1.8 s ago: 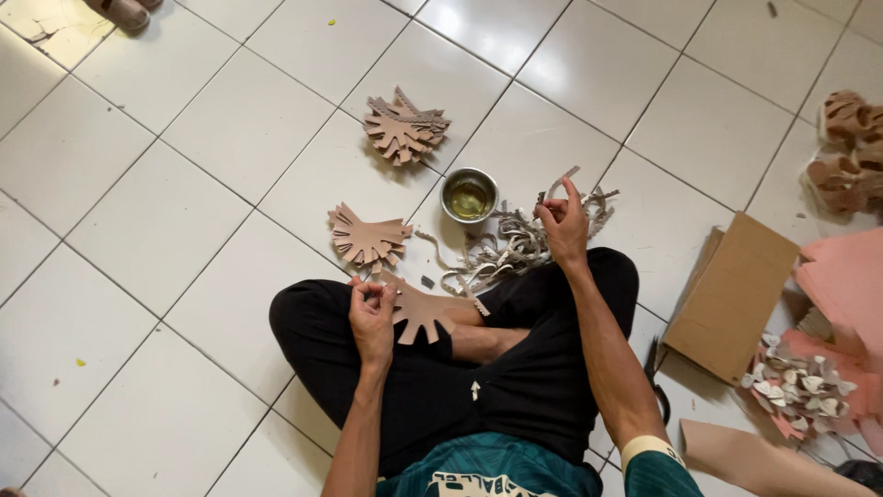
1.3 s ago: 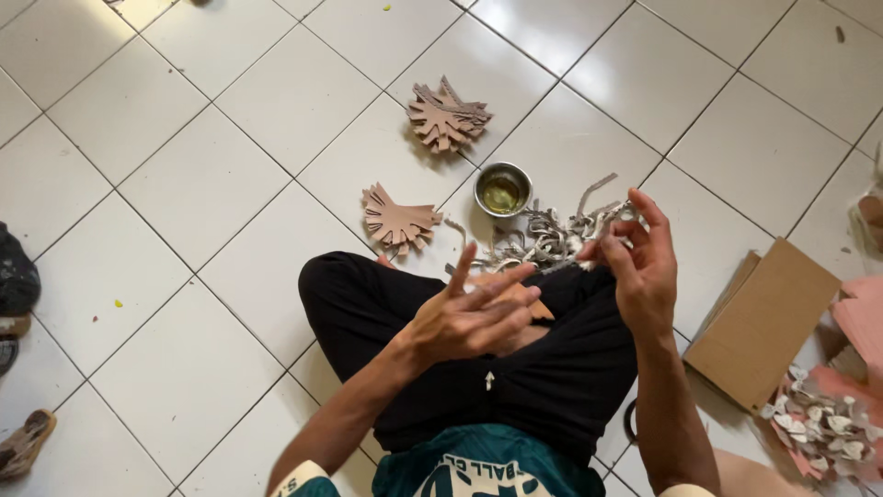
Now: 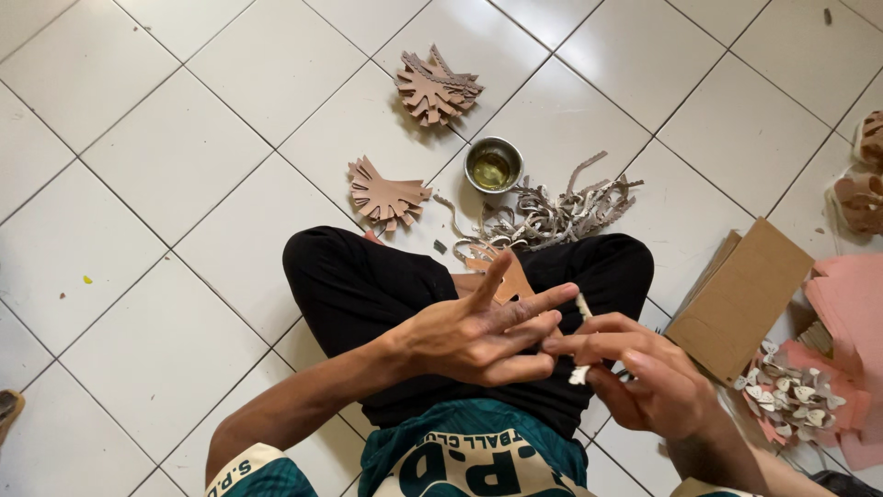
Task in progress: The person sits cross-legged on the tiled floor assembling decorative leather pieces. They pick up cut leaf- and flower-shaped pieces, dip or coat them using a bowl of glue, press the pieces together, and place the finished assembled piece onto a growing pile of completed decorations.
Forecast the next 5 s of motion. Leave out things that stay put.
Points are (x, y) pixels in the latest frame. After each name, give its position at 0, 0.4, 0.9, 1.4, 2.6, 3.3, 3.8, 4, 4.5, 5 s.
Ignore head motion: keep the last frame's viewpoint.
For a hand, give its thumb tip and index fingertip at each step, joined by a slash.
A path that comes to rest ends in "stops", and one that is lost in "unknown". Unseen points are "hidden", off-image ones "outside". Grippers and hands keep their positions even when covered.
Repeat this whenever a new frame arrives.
tan fan-shaped leather cutout: (508, 280) (542, 330) (554, 351) (511, 294) (512, 304) (507, 303) (505, 303) (503, 301) (499, 293) (495, 274)
thin grey-brown trim strip: (581, 338) (591, 352) (572, 354) (618, 276) (512, 258) (510, 257) (509, 256) (506, 254) (501, 251) (498, 236)
left hand: (546, 339)/(530, 348) (552, 351)/(550, 360) (550, 368)/(567, 380) (511, 275)/(501, 261) (506, 262)/(504, 250) (503, 262)/(504, 252) (504, 262)/(506, 254) (499, 256)/(501, 250) (490, 247)/(495, 240) (487, 238)/(490, 229)
right hand: (587, 374)/(628, 349) (597, 345)/(622, 332) (610, 339)/(569, 324) (631, 280)/(674, 215) (522, 263)/(548, 226) (515, 266)/(543, 225) (515, 264)/(542, 226) (513, 266)/(542, 226) (511, 265)/(537, 225) (508, 255)/(533, 216)

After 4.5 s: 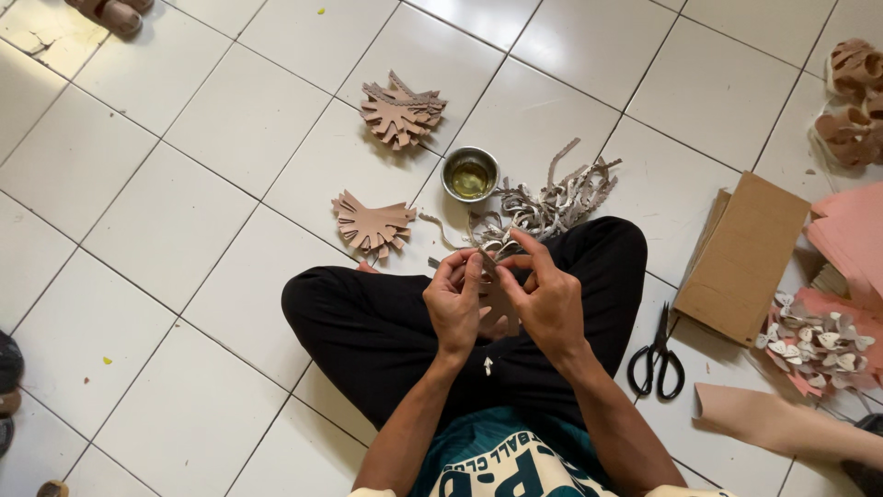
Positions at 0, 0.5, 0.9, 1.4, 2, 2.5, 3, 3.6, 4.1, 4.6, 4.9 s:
tan fan-shaped leather cutout: (494, 301) (485, 284) (484, 281) (485, 266) (491, 260) (487, 259) (487, 258) (497, 279) (498, 287) (497, 244) (499, 258)
thin grey-brown trim strip: (487, 260) (480, 247) (478, 245) (483, 245) (484, 246) (483, 243) (482, 241) (503, 243) (508, 245) (496, 229) (500, 240)
left hand: (476, 258)/(480, 250) (470, 251)/(473, 240) (466, 252)/(471, 239) (473, 253)/(465, 240) (477, 255)/(467, 245) (474, 254)/(465, 244) (473, 253)/(461, 241) (495, 252)/(495, 240) (499, 261)/(496, 253) (487, 254)/(488, 245) (488, 252)/(488, 243)
right hand: (500, 271)/(517, 229) (494, 264)/(508, 221) (496, 264)/(502, 221) (526, 254)/(546, 209) (532, 232)/(570, 194) (504, 241)/(537, 197) (512, 237)/(535, 195) (512, 244)/(538, 195) (518, 243)/(540, 209) (539, 229)/(564, 198) (514, 241)/(540, 207)

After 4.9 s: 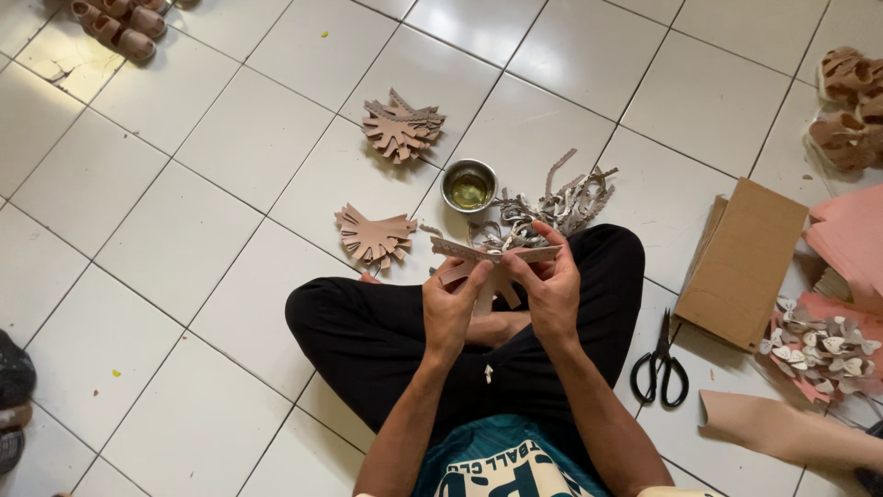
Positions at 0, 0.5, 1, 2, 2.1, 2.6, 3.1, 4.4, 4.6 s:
left hand: (483, 268)/(484, 258) (479, 258)/(483, 253) (469, 247)/(476, 238) (488, 264)/(488, 248) (484, 262)/(486, 252) (467, 261)/(470, 253) (477, 266)/(479, 256) (452, 250)/(459, 242) (451, 257)/(452, 240)
right hand: (510, 256)/(535, 222) (509, 263)/(537, 232) (514, 258)/(544, 230) (513, 263)/(543, 230) (510, 264)/(540, 229) (544, 250)/(566, 224) (502, 259)/(527, 223) (513, 265)/(533, 238) (511, 262)/(531, 238)

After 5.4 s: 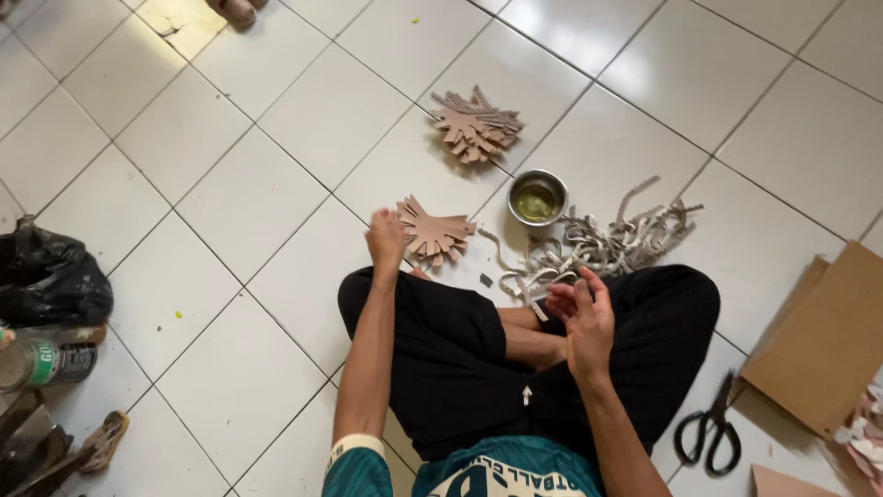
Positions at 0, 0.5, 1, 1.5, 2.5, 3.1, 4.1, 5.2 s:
tan fan-shaped leather cutout: (435, 229) (432, 231) (418, 192) (404, 202) (465, 212) (460, 222) (497, 285) (524, 352)
left hand: (395, 199)/(391, 201) (417, 231)/(416, 234) (408, 201)/(403, 207) (398, 205)/(392, 210) (462, 215)/(456, 208) (459, 219)/(459, 203) (484, 271)/(494, 235) (512, 325)/(535, 277)
right hand: (584, 284)/(580, 268) (532, 245)/(561, 203) (545, 255)/(535, 218) (477, 221)/(481, 183) (586, 224)/(631, 196) (519, 229)/(536, 199) (584, 274)/(560, 239) (611, 336)/(555, 272)

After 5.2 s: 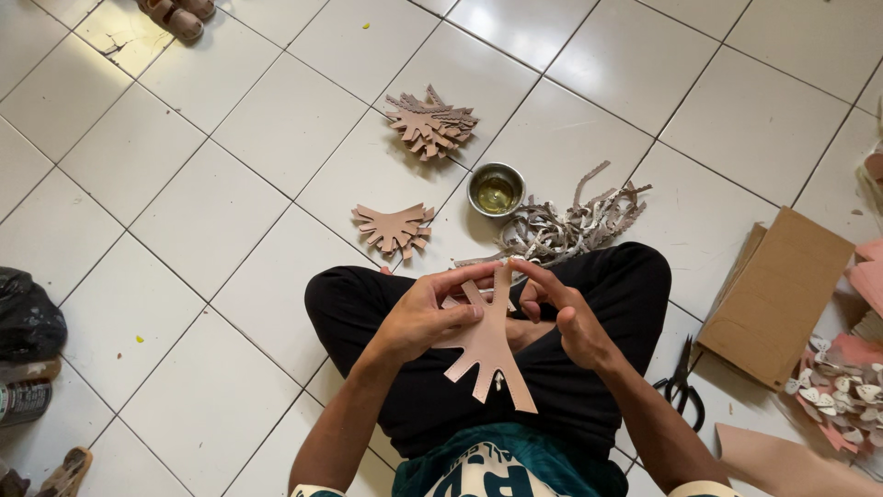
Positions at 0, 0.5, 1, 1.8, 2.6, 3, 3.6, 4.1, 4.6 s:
tan fan-shaped leather cutout: (488, 335) (488, 338) (487, 338) (484, 284) (483, 293) (483, 295) (483, 295) (478, 272) (487, 264)
left hand: (477, 313)/(497, 266) (479, 312)/(497, 265) (476, 312)/(494, 267) (456, 267)/(453, 235) (473, 302)/(481, 274) (472, 306)/(481, 275) (470, 304)/(478, 272) (470, 284)/(471, 258) (474, 298)/(482, 283)
right hand: (571, 313)/(516, 260) (563, 327)/(511, 277) (558, 324)/(513, 278) (499, 323)/(512, 278) (519, 311)/(510, 275) (525, 306)/(514, 271) (522, 313)/(506, 291) (507, 332)/(512, 292) (516, 307)/(510, 268)

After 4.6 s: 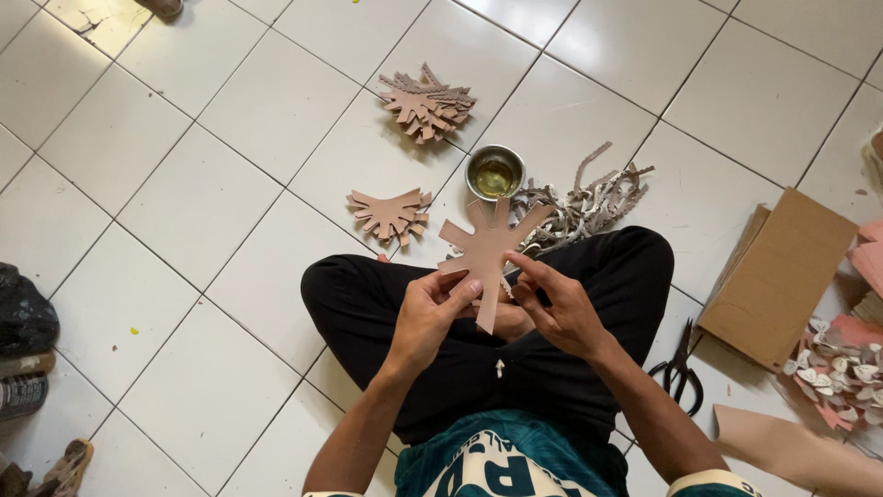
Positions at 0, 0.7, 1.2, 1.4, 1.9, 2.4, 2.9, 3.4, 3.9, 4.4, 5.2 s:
tan fan-shaped leather cutout: (487, 250) (487, 251) (483, 245) (482, 243) (472, 234) (467, 231) (463, 227) (464, 226) (423, 216) (437, 234) (443, 253)
left hand: (473, 285)/(481, 269) (472, 286)/(482, 270) (470, 282)/(478, 268) (467, 279)/(478, 263) (465, 271)/(474, 256) (461, 267)/(469, 252) (457, 266)/(465, 251) (459, 263)/(467, 247) (422, 229)/(428, 224) (434, 240)/(434, 234) (429, 238)/(433, 223)
right hand: (516, 293)/(511, 253) (512, 297)/(502, 269) (512, 309)/(494, 294) (514, 306)/(496, 293) (513, 293)/(493, 275) (508, 299)/(488, 281) (508, 308)/(487, 294) (513, 300)/(491, 286) (567, 262)/(572, 233) (598, 170)/(643, 149) (576, 170)/(617, 140)

